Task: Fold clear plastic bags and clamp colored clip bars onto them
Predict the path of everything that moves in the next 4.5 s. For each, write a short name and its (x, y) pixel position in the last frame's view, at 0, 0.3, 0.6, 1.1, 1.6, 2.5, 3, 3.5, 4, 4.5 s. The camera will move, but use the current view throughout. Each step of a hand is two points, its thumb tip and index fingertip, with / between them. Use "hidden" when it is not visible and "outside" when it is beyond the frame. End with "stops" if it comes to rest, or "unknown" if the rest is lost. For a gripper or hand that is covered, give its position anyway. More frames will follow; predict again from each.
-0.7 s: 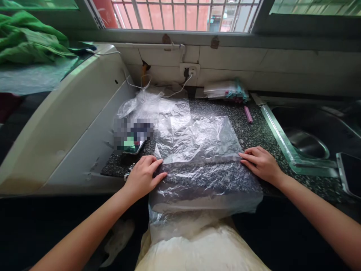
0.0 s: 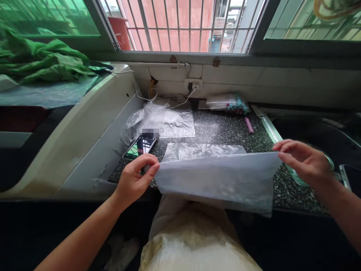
clear plastic bag: (217, 175) (232, 159) (223, 155) (199, 173) (197, 173) (201, 190) (199, 187) (205, 162) (204, 155) (200, 155)
left hand: (157, 165)/(156, 168) (156, 170)/(154, 177) (162, 186)/(160, 195) (166, 198)/(166, 210) (168, 203)/(169, 212) (175, 189)/(181, 182) (179, 181)/(183, 175) (183, 156)/(175, 171) (182, 156)/(177, 151) (173, 170)/(178, 165)
right hand: (277, 152)/(282, 156) (323, 95)/(328, 93) (239, 74)/(236, 74) (182, 121)/(180, 122) (221, 158)/(216, 156) (239, 202)/(231, 185) (232, 193)/(225, 182) (232, 167)/(236, 181) (228, 159)/(235, 166) (232, 168)/(227, 168)

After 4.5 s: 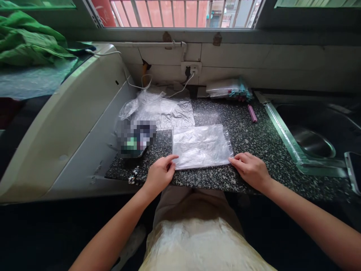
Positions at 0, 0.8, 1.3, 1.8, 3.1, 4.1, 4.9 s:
clear plastic bag: (201, 147) (199, 181) (206, 185) (203, 162) (204, 162) (205, 152) (206, 156)
left hand: (173, 164)/(177, 158) (162, 186)/(173, 175) (176, 186)/(185, 179) (179, 174)/(181, 179) (205, 186)/(206, 168) (195, 163)/(195, 150) (202, 125)/(195, 133)
right hand: (235, 160)/(229, 160) (226, 186)/(217, 184) (232, 181)/(223, 180) (226, 168)/(231, 177) (230, 182)/(226, 182) (223, 154)/(222, 156) (217, 133)/(217, 136)

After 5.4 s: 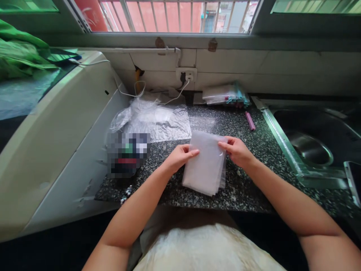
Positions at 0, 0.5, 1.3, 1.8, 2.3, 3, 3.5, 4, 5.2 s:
clear plastic bag: (206, 163) (212, 140) (205, 184) (199, 167) (198, 165) (195, 158) (202, 168) (199, 166) (203, 160)
left hand: (201, 151)/(198, 153) (197, 146)/(197, 148) (186, 186)/(190, 181) (187, 180)/(188, 186) (184, 172)/(183, 181) (179, 173)/(180, 166) (201, 157)/(196, 157) (199, 148)/(194, 153) (205, 159)/(203, 158)
right hand: (218, 144)/(218, 145) (218, 146)/(217, 146) (218, 180)/(212, 179) (210, 167)/(221, 177) (207, 162)/(216, 165) (203, 169)/(201, 169) (214, 156)/(212, 155) (206, 158)/(208, 159) (209, 154)/(209, 153)

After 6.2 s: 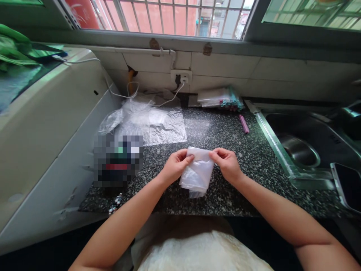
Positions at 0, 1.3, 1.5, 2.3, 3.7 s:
clear plastic bag: (197, 170) (192, 165) (191, 164) (190, 172) (190, 175)
pink clip bar: (244, 124) (241, 123) (226, 120) (194, 158) (192, 159)
left hand: (197, 157)/(195, 158) (186, 162)/(195, 158) (185, 161)/(193, 152) (188, 149)/(192, 157) (183, 146)/(186, 159)
right hand: (209, 153)/(211, 159) (242, 128)/(246, 128) (231, 128)/(231, 128) (207, 162)/(202, 159) (207, 163)/(202, 159)

